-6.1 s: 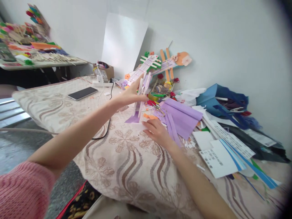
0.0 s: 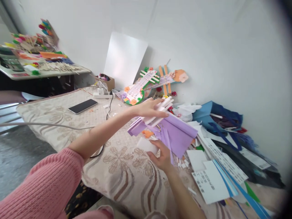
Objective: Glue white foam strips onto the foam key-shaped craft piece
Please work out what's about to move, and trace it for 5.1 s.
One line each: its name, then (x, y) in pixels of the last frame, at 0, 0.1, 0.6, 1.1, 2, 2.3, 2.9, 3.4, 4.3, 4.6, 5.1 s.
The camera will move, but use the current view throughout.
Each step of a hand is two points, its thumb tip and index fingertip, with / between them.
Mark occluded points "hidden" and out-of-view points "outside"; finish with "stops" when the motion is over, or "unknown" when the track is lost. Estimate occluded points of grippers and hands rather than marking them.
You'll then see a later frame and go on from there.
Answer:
white foam strip: (148, 146) (149, 146) (147, 147) (147, 149) (145, 145) (143, 147) (143, 148) (142, 148) stops
left hand: (170, 117)/(165, 100) (171, 121)/(166, 102) (174, 136)/(171, 115) (171, 139)/(169, 114) (167, 127)/(162, 102) (165, 128)/(162, 103) (164, 130)/(161, 105) (163, 132)/(161, 105) stops
right hand: (149, 151)/(150, 143) (149, 152)/(150, 143) (147, 153)/(149, 145) (148, 150)/(150, 147) (144, 150)/(146, 145) (153, 147)/(150, 151) (153, 148)/(153, 149) (155, 149)/(152, 153) (155, 148)/(153, 153) (152, 149)/(150, 154) (149, 151)/(152, 151)

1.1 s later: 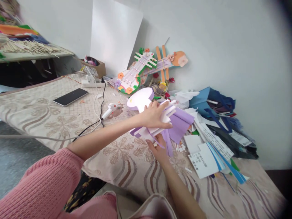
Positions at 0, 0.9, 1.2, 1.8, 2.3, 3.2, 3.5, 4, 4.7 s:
white foam strip: (147, 138) (144, 135) (143, 137) (143, 138) (142, 138) (141, 138) stops
left hand: (173, 127)/(169, 102) (169, 116)/(163, 89) (168, 117)/(163, 90) (167, 120)/(161, 92) (165, 121)/(161, 93) stops
right hand: (149, 140)/(150, 136) (144, 140)/(145, 135) (153, 136)/(150, 140) (154, 137)/(153, 138) (155, 138)/(152, 142) (155, 137)/(153, 142) (153, 138)/(150, 143) (149, 141)/(152, 140) (150, 140)/(151, 141)

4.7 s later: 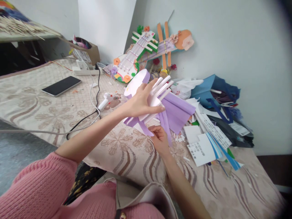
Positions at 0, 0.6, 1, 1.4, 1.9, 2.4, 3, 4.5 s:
white foam key-shaped craft piece with purple paper trim: (146, 100) (145, 101) (146, 101) (146, 100) (145, 100) (145, 100) (145, 100) (141, 91)
left hand: (166, 112)/(162, 79) (165, 113)/(162, 79) (165, 112)/(162, 79) (166, 112)/(161, 79) (166, 112)/(162, 79) (166, 112)/(163, 79) (165, 112)/(162, 79) (152, 89)/(148, 64)
right hand: (150, 132)/(150, 132) (150, 134)/(148, 138) (149, 133)/(147, 137) (149, 134)/(149, 134) (153, 131)/(150, 137) (148, 133)/(147, 140) (152, 132)/(151, 137) (145, 135)/(142, 128)

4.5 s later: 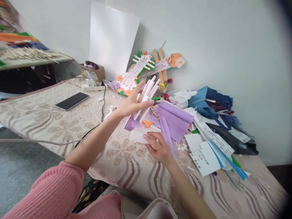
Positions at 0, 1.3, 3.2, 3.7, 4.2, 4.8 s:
white foam key-shaped craft piece with purple paper trim: (143, 104) (135, 90) hidden (127, 86) (132, 85) (138, 90)
white foam strip: (141, 137) (149, 118) (151, 108) (149, 109) (141, 117) (144, 114)
left hand: (153, 103)/(148, 83) (142, 77)/(140, 71) unknown
right hand: (148, 144)/(145, 136) (155, 123)/(150, 114) (160, 114)/(156, 104) (153, 116)/(152, 105) (149, 123)/(142, 114) (150, 119)/(144, 110)

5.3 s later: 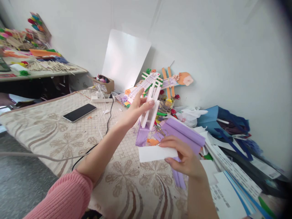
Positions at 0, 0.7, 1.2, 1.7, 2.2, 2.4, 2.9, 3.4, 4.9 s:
white foam key-shaped craft piece with purple paper trim: (150, 111) (156, 118) (154, 115) (154, 116) (155, 117) (157, 117) (158, 120) stops
white foam strip: (158, 153) (148, 163) (151, 166) (147, 163) (147, 164) (146, 165) (146, 160) (142, 155) (141, 155)
white hot glue gun: (119, 129) (119, 129) (119, 129) (119, 129) (119, 129) (119, 129) (119, 129) (119, 129) (121, 137)
left hand: (151, 101)/(146, 89) (164, 110)/(154, 93) (159, 105)/(151, 92) (161, 108)/(152, 92) (163, 111)/(154, 94) (163, 114)/(156, 95) (166, 117)/(158, 96) (157, 110)/(153, 95) (119, 145)/(119, 142)
right hand: (165, 160)/(159, 147) (159, 154)/(150, 152) (152, 149)/(148, 151) (146, 146)/(153, 138) (148, 146)/(152, 134) (148, 147)/(152, 137) (149, 147)/(153, 130) (148, 148)/(148, 136) (148, 148)/(149, 136)

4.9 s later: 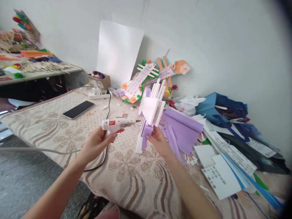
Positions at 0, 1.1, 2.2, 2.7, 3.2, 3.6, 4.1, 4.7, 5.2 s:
white hot glue gun: (117, 125) (129, 134) (133, 136) (135, 140) (146, 142) (148, 144) (148, 148) (148, 146) (144, 146)
left hand: (117, 134)/(117, 132) (118, 139)/(127, 127) (119, 139)/(127, 129) (119, 143)/(129, 133) (126, 143)/(136, 134) (130, 143)/(138, 133) (128, 147)/(136, 138) (126, 145)/(137, 135) (123, 146)/(134, 136)

